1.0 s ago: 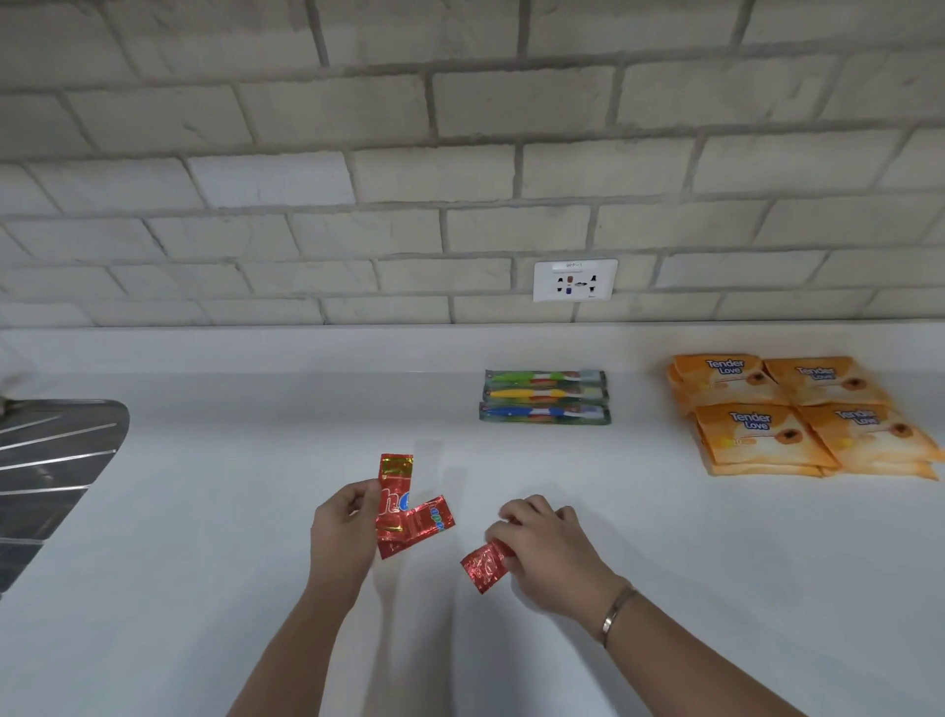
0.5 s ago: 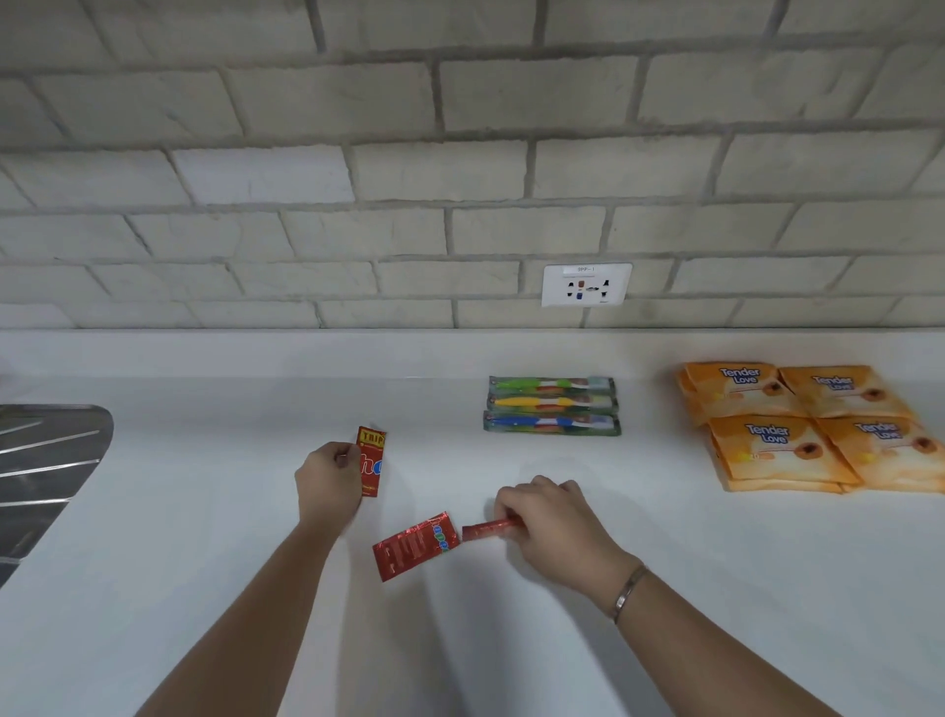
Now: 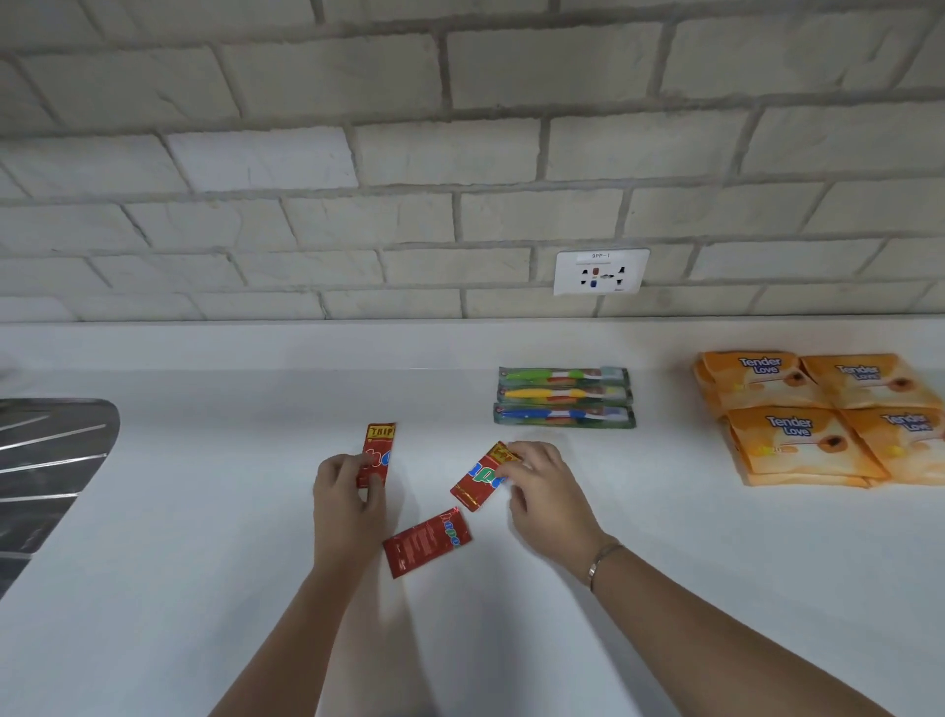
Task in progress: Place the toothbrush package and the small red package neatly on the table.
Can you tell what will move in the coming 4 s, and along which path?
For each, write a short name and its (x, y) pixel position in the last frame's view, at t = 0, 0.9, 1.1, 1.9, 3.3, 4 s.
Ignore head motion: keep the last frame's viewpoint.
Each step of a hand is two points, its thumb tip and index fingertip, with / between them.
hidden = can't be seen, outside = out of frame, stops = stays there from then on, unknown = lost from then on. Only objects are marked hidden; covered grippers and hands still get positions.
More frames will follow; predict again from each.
red toothpaste sachet: (376, 454) (382, 418) (364, 402) (365, 388) stops
red toothpaste sachet: (484, 476) (429, 427) (405, 407) (394, 392) stops
red toothpaste sachet: (427, 541) (427, 541) (415, 545) (427, 478) (423, 418) (417, 390)
left hand: (369, 479)/(369, 464) (422, 458)/(420, 427) (402, 434)/(396, 407) (392, 428)/(388, 409) (394, 425)/(383, 401) (386, 420)/(381, 398)
right hand: (514, 491)/(500, 475) (452, 480)/(444, 459) (428, 520)/(421, 508) (445, 465)/(435, 470) (431, 446)/(426, 417) (424, 421)/(417, 388)

